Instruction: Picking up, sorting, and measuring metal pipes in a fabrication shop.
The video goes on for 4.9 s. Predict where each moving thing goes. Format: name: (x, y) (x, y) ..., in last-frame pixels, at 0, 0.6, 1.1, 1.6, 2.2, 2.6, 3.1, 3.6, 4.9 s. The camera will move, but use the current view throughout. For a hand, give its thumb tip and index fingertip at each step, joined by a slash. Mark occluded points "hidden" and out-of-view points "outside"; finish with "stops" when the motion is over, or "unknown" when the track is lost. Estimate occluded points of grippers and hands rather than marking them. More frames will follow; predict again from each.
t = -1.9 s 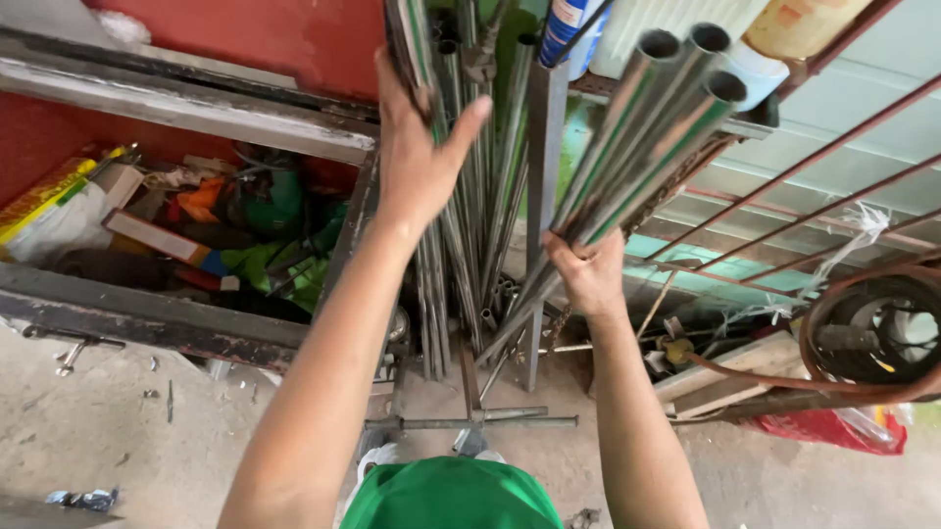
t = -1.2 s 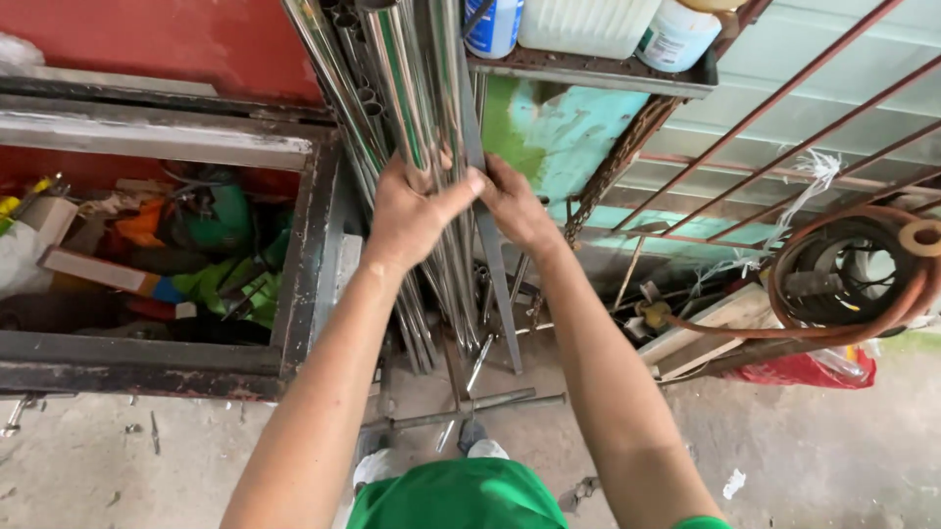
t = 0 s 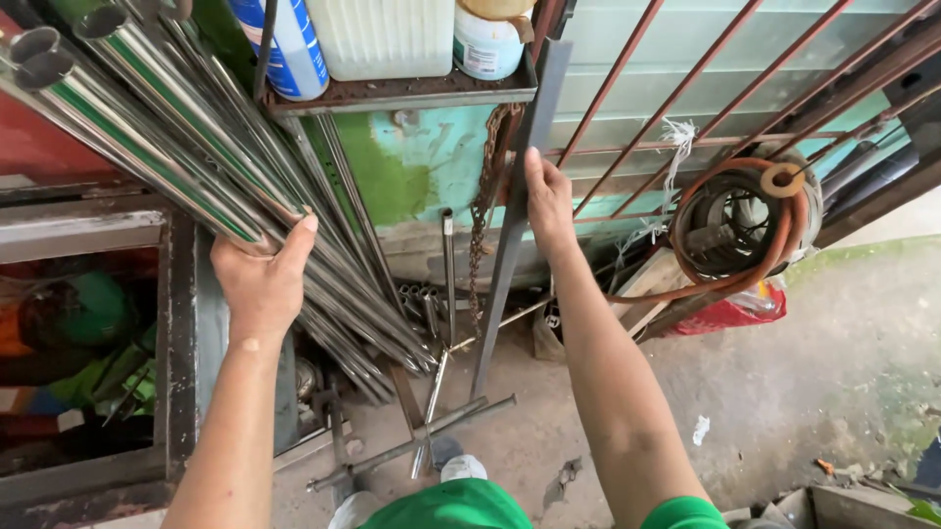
bundle of shiny steel pipes: (250, 206) (244, 233) (414, 217) (479, 196) (482, 199) (488, 193) (476, 187) (377, 265) (308, 296)
long dark gray metal bar: (518, 206) (430, 253) stops
few shiny steel pipes: hidden hidden hidden hidden (269, 154) (278, 134) (241, 225) (306, 278) hidden
single shiny steel pipe: hidden hidden hidden hidden hidden hidden (207, 111) (207, 111) (231, 121)
left hand: (309, 220)/(294, 212) (297, 225)/(273, 219) (422, 265)/(382, 198) (251, 224)/(251, 233) (310, 172)/(274, 163) (316, 143)/(300, 164) (281, 229)/(272, 241) (387, 350)/(352, 253) (368, 324)/(351, 321)
right hand: (533, 150)/(506, 173) (496, 185)/(523, 172) (380, 267)/(388, 245) (412, 254)/(427, 257) (419, 253)/(434, 257) (428, 249)/(441, 249) (419, 253)/(433, 253) (369, 331)/(365, 292) (275, 182)/(274, 134)

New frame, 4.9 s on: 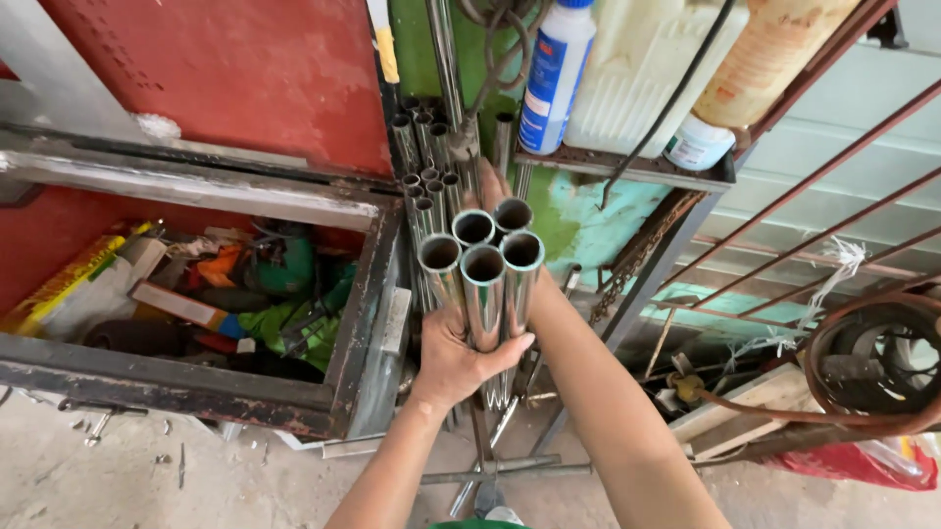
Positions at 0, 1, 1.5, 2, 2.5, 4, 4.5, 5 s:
bundle of shiny steel pipes: (485, 301) (477, 282) (469, 271) (470, 274) (490, 271) (435, 281) (403, 282) (532, 253)
left hand: (526, 339)/(513, 332) (514, 327)/(503, 317) (508, 312)/(492, 312) (510, 333)/(495, 322) (518, 319)/(506, 288) (484, 324)/(464, 274) (467, 328)/(457, 297) (529, 312)/(478, 252)
right hand: (463, 205)/(474, 168) (445, 180)/(464, 156) (482, 247)/(482, 227) (511, 255)/(495, 260) (483, 347)/(495, 282) (477, 366)/(486, 281) (450, 366)/(465, 286) (496, 317)/(496, 271)

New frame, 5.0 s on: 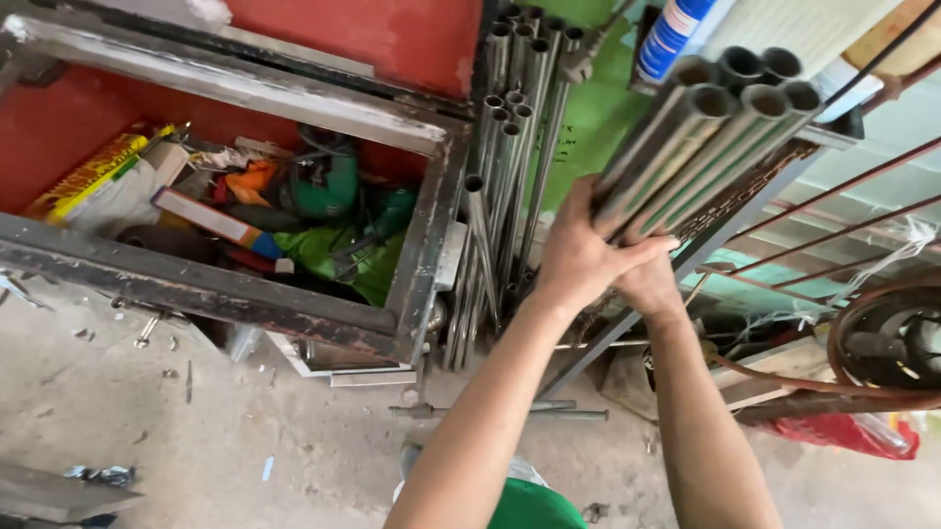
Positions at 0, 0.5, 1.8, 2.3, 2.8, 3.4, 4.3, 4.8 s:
bundle of shiny steel pipes: (654, 191) (664, 177) (567, 114) (563, 139) (583, 154) (578, 176) (577, 166) (576, 156)
left hand: (670, 249)/(608, 183) (671, 240)/(602, 170) (598, 158)/(484, 125) (575, 193)/(483, 144) (531, 188)/(506, 177) (601, 33)/(533, 18) (585, 60)/(562, 60) (604, 36)/(558, 42)
right hand: (589, 257)/(599, 209) (584, 247)/(598, 202) (587, 228)/(622, 177) (605, 273)/(610, 267) (582, 280)/(584, 273) (526, 329)/(528, 323) (580, 308)/(579, 305) (580, 334)/(578, 333)

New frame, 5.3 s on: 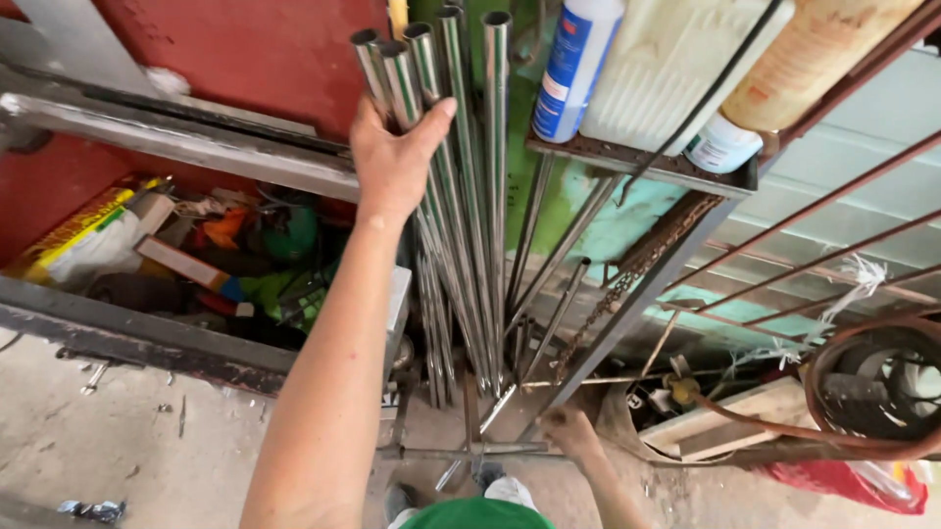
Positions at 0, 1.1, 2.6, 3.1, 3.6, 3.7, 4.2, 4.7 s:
bundle of shiny steel pipes: (448, 191) (439, 176) (552, 232) (544, 243) (544, 268) (548, 263) (552, 259) (545, 236)
few shiny steel pipes: hidden hidden (452, 170) (466, 176) (454, 198) (462, 193) (442, 196) (483, 193)
left hand: (447, 105)/(419, 103) (435, 139)/(430, 124) (469, 107)/(476, 80) (490, 184)/(480, 171) (471, 210)/(470, 208) (474, 209)/(470, 216) (453, 228)/(484, 199) (509, 277)/(486, 174)
right hand: (539, 420)/(541, 423) (407, 211)/(457, 162) (492, 221)/(535, 178) (479, 250)/(499, 201) (473, 276)/(496, 222) (472, 272)/(497, 221) (483, 266)/(505, 216) (489, 269)/(531, 226)

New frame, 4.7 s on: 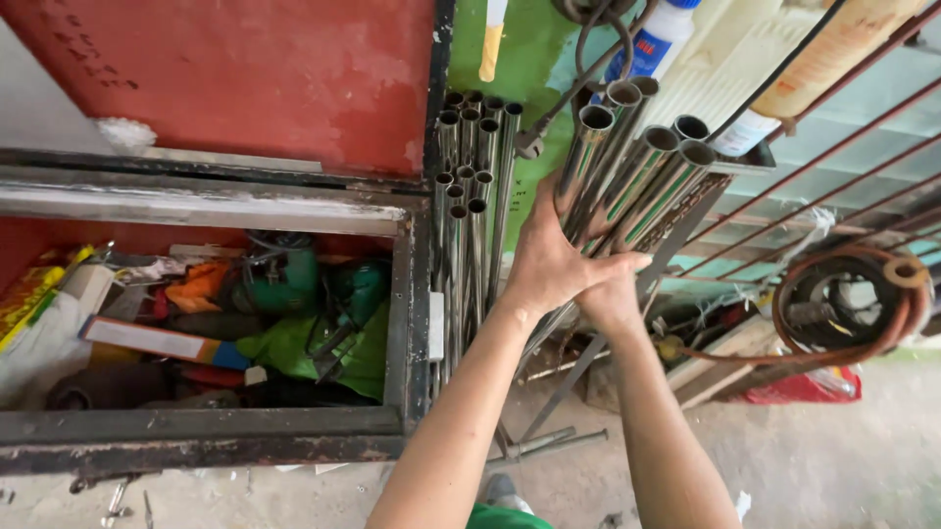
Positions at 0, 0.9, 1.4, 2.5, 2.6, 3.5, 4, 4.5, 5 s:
bundle of shiny steel pipes: (610, 220) (609, 194) (615, 197) (610, 198) (604, 198) (586, 218) stops
left hand: (641, 264)/(573, 172) (644, 221)/(594, 186) (648, 229)/(580, 197) (634, 228)/(563, 193) (632, 228)/(561, 192) (634, 230)/(569, 194) (637, 229)/(570, 193) (646, 238)/(575, 191) (624, 248)/(578, 214)
right hand: (559, 261)/(590, 214) (553, 255)/(584, 195) (621, 210)/(593, 189) (579, 222)/(554, 215) (552, 241)/(553, 216) (553, 263)/(566, 207) (553, 270)/(567, 213) (555, 269)/(561, 224) (561, 274)/(566, 258)

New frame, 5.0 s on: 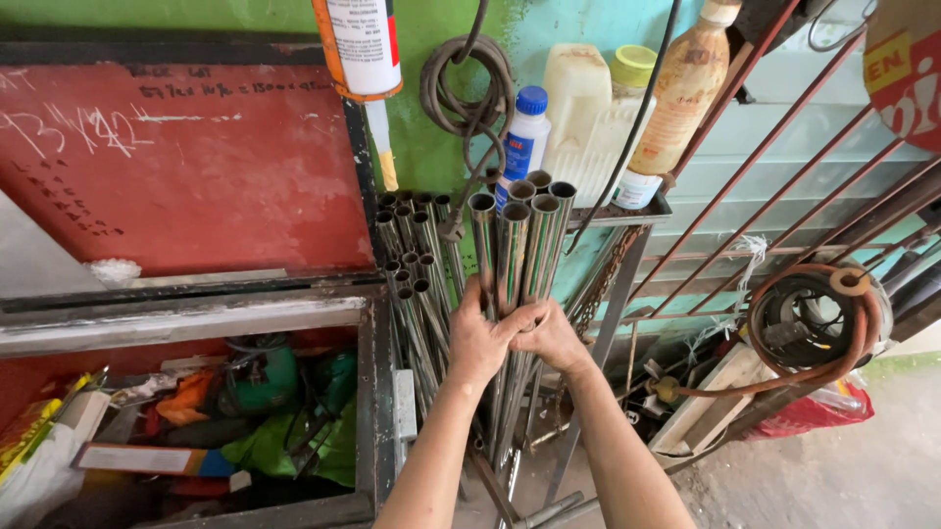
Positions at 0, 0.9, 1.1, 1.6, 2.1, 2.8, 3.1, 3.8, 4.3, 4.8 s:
left hand: (539, 308)/(501, 285) (518, 308)/(486, 285) (516, 306)/(490, 284) (516, 306)/(491, 286) (515, 309)/(495, 287) (513, 304)/(493, 282) (511, 303)/(493, 281) (513, 304)/(493, 280) (508, 279)/(485, 272) (504, 237)/(481, 232)
right hand: (504, 340)/(509, 324) (496, 339)/(499, 320) (496, 339)/(499, 317) (497, 333)/(501, 320) (496, 334)/(496, 315) (494, 329)/(495, 311) (494, 328)/(496, 308) (493, 330)/(495, 310) (491, 328)/(500, 309) (496, 324)/(511, 307)

